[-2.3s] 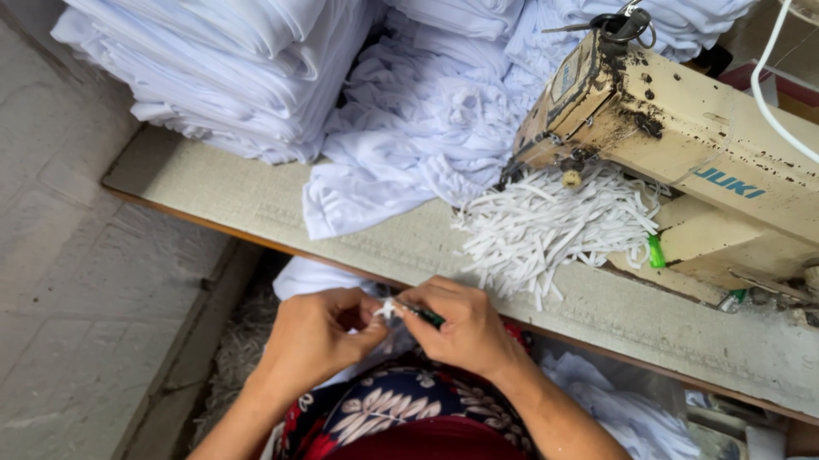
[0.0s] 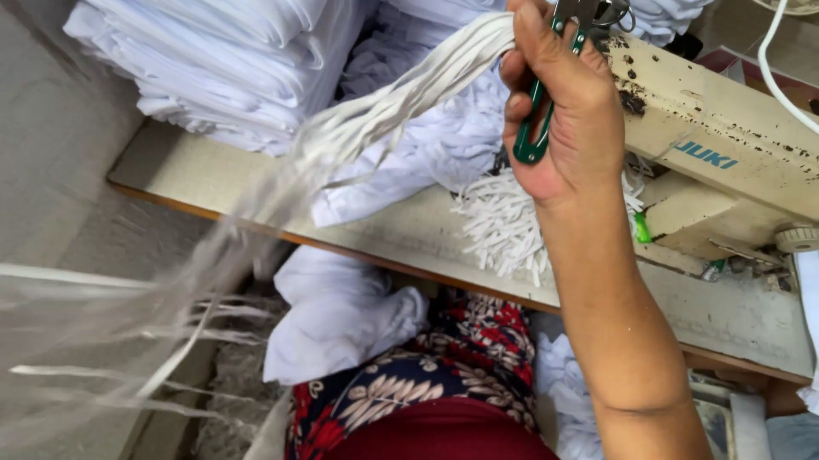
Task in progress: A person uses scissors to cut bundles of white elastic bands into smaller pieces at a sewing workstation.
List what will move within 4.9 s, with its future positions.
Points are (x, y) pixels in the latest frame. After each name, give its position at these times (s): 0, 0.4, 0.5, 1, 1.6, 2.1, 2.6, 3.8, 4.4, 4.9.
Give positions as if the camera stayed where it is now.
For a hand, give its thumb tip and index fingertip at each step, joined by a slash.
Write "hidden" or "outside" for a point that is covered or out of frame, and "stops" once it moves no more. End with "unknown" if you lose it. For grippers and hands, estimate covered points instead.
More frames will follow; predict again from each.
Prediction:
green-handled thread snips: (550, 70) (469, 206) (433, 206) (558, 290) (510, 319) (508, 320) (709, 231) (520, 265) (519, 279) (511, 336)
long bundle of white elastic bands: (326, 147) (339, 339) (327, 315) (386, 286) (355, 281) (351, 275) (522, 211) (356, 288) (461, 281) (351, 329)
right hand: (527, 13)/(534, 6) (427, 231)/(420, 227) (392, 248)/(383, 239) (526, 286)/(528, 281) (485, 311)/(486, 303) (485, 313)/(484, 307) (681, 230)/(676, 221) (518, 240)/(505, 271) (473, 288)/(472, 268) (478, 329)/(474, 325)

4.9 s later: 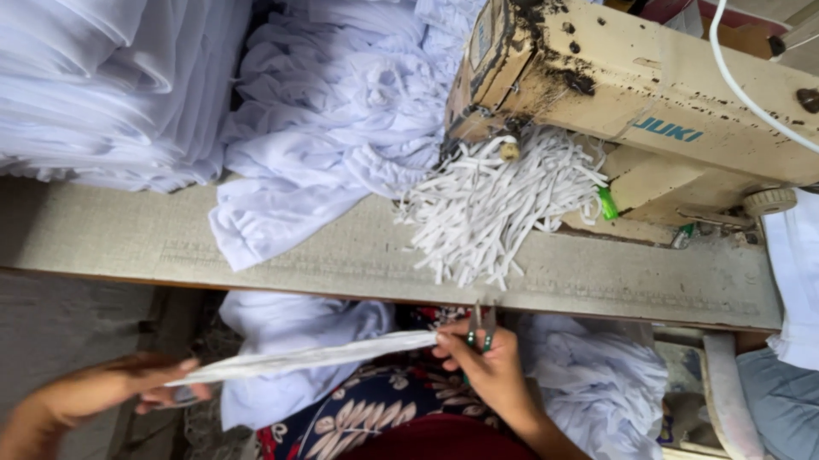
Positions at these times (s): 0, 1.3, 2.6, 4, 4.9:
green-handled thread snips: (480, 336) (506, 332) (482, 287) (489, 324) (474, 320)
long bundle of white elastic bands: (307, 358) (310, 330) (317, 331) (340, 341) (291, 305)
left hand: (193, 362)/(207, 400) (161, 320)/(176, 335) (461, 254)/(453, 257) (257, 350)/(252, 356) (154, 287)/(156, 317)
right hand: (444, 334)/(441, 329) (478, 339)/(472, 334) (467, 249)/(464, 273) (452, 326)/(449, 320) (446, 314)/(445, 309)

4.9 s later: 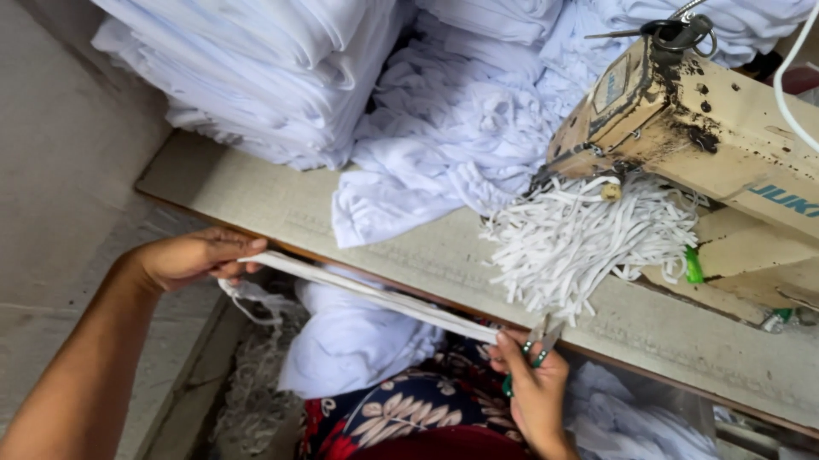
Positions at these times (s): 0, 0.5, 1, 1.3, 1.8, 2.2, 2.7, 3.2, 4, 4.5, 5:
green-handled thread snips: (531, 351) (610, 383) (589, 352) (554, 330) (552, 312) (551, 297) (522, 263) (650, 256) (597, 195) (599, 208) (490, 234)
long bundle of white elastic bands: (365, 293) (413, 349) (384, 305) (396, 304) (393, 304) (492, 269) (456, 291) (373, 297) (368, 291) (387, 294) (364, 299)
left hand: (261, 248)/(254, 274) (303, 289)/(303, 298) (542, 256)/(531, 267) (535, 258)/(527, 266) (534, 275)/(523, 278) (506, 258)/(521, 267) (479, 270)/(502, 266) (150, 336)/(157, 292) (173, 299)/(177, 265) (8, 194)/(80, 170) (186, 276)/(257, 216)
right hand: (503, 338)/(503, 333) (574, 378)/(574, 369) (611, 319)/(562, 308) (552, 292)/(524, 309) (530, 273)/(522, 294) (516, 290)/(530, 260) (474, 275)/(474, 259) (598, 250)/(595, 256) (553, 185)/(557, 179) (552, 199)/(555, 194) (456, 234)/(456, 229)

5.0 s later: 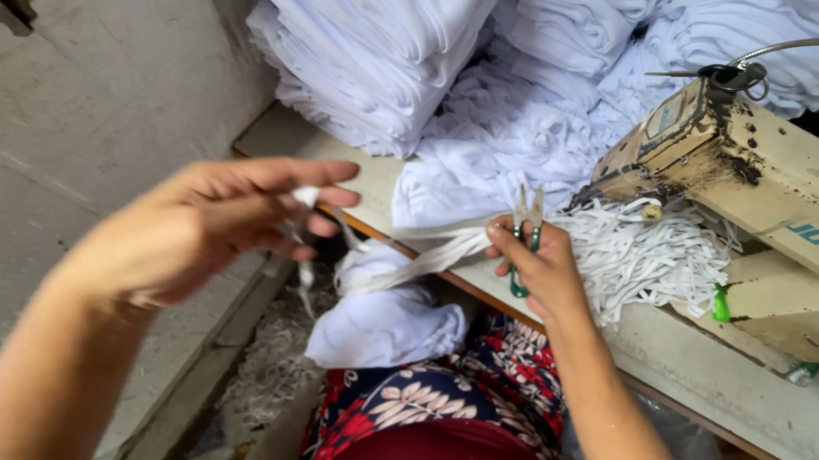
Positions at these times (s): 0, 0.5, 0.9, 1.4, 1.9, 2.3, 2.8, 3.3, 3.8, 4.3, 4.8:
green-handled thread snips: (525, 236) (522, 241) (513, 250) (516, 276) (548, 266) (549, 259) (670, 315) (535, 371) (540, 369) (542, 370) (728, 367)
long bundle of white elastic bands: (407, 268) (418, 262) (414, 268) (453, 285) (488, 274) (488, 257) (503, 282) (397, 304) (412, 283) (412, 284) (578, 385)
left hand: (282, 206)/(342, 170) (379, 241)/(416, 222) (372, 229)/(341, 242) (468, 225)/(482, 227) (504, 261)/(517, 255) (505, 262)/(511, 240) (449, 261)/(421, 299) (314, 260)/(306, 284) (335, 225)/(314, 240) (276, 232)/(318, 230) (565, 314)/(530, 323)
right hand: (493, 232)/(493, 229) (491, 233)/(490, 230) (477, 249)/(474, 246) (475, 283)/(477, 275) (506, 266)/(507, 259) (505, 248)/(512, 239) (619, 288)/(619, 280) (522, 345)/(519, 340) (527, 343)/(529, 337) (529, 344)/(530, 338) (705, 342)/(696, 345)

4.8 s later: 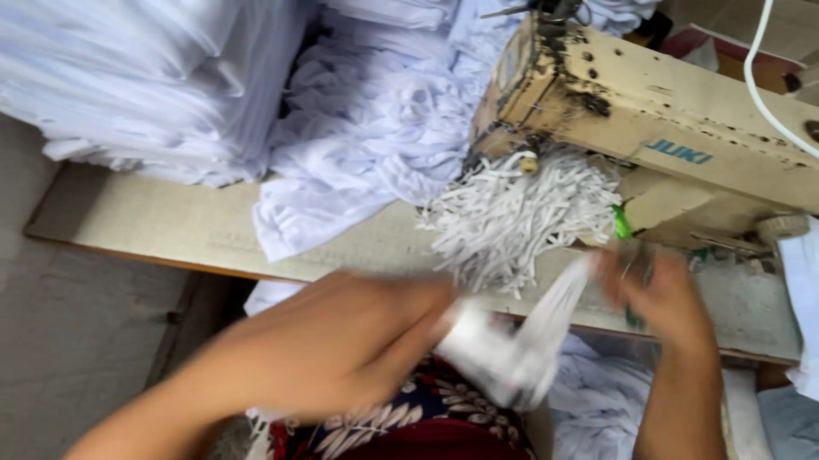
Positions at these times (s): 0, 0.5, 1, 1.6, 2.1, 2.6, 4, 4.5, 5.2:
green-handled thread snips: (636, 281) (529, 295) (515, 290) (508, 262) (477, 244) (625, 238) hidden hidden (489, 382)
long bundle of white elastic bands: (505, 358) (345, 311) (354, 309) (334, 309) (404, 296) (390, 290) (473, 392) (402, 354) (363, 415)
left hand: (451, 318)/(425, 334) (493, 220)/(488, 227) (495, 232)/(486, 239) (474, 235)/(472, 241) (431, 245)/(449, 261) (256, 365)/(264, 350) (185, 407)/(180, 391) outside outside/(344, 333)
right hand: (612, 265)/(606, 268) (541, 283)/(506, 283) (505, 246)/(493, 261) (506, 231)/(493, 257) (430, 261)/(432, 229) (558, 229)/(553, 227) unknown

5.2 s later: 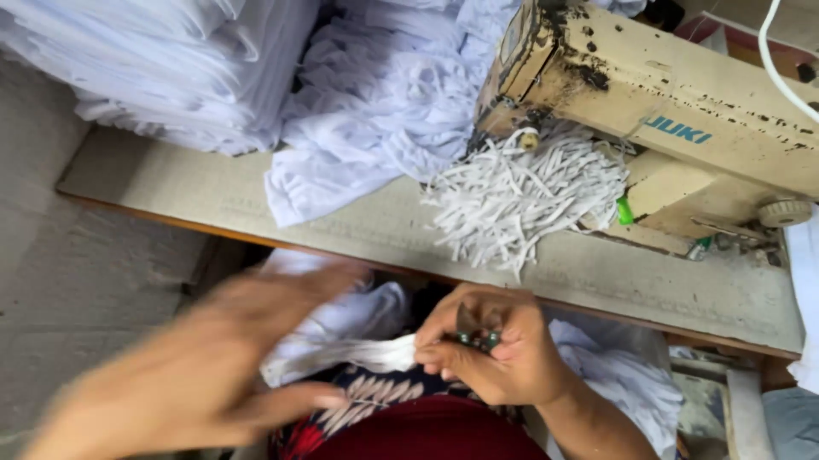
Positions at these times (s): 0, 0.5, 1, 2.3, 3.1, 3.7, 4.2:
green-handled thread snips: (477, 332) (483, 323) (484, 311) (524, 291) (485, 257) (491, 265) (494, 307)
long bundle of white elastic bands: (358, 355) (324, 308) (335, 278) (343, 293) (335, 297) (450, 253) (377, 319)
left hand: (321, 403)/(345, 282) (218, 297)/(237, 324) (227, 248)/(206, 277) (480, 210)/(477, 215) (479, 227)/(471, 236) (453, 250)/(470, 253) (312, 323)/(329, 324)
right hand: (426, 344)/(430, 346) (460, 312)/(457, 308) (460, 300)/(461, 293) (546, 268)/(498, 276) (484, 232)/(485, 254) (450, 269)/(460, 231) (458, 311)/(455, 307)

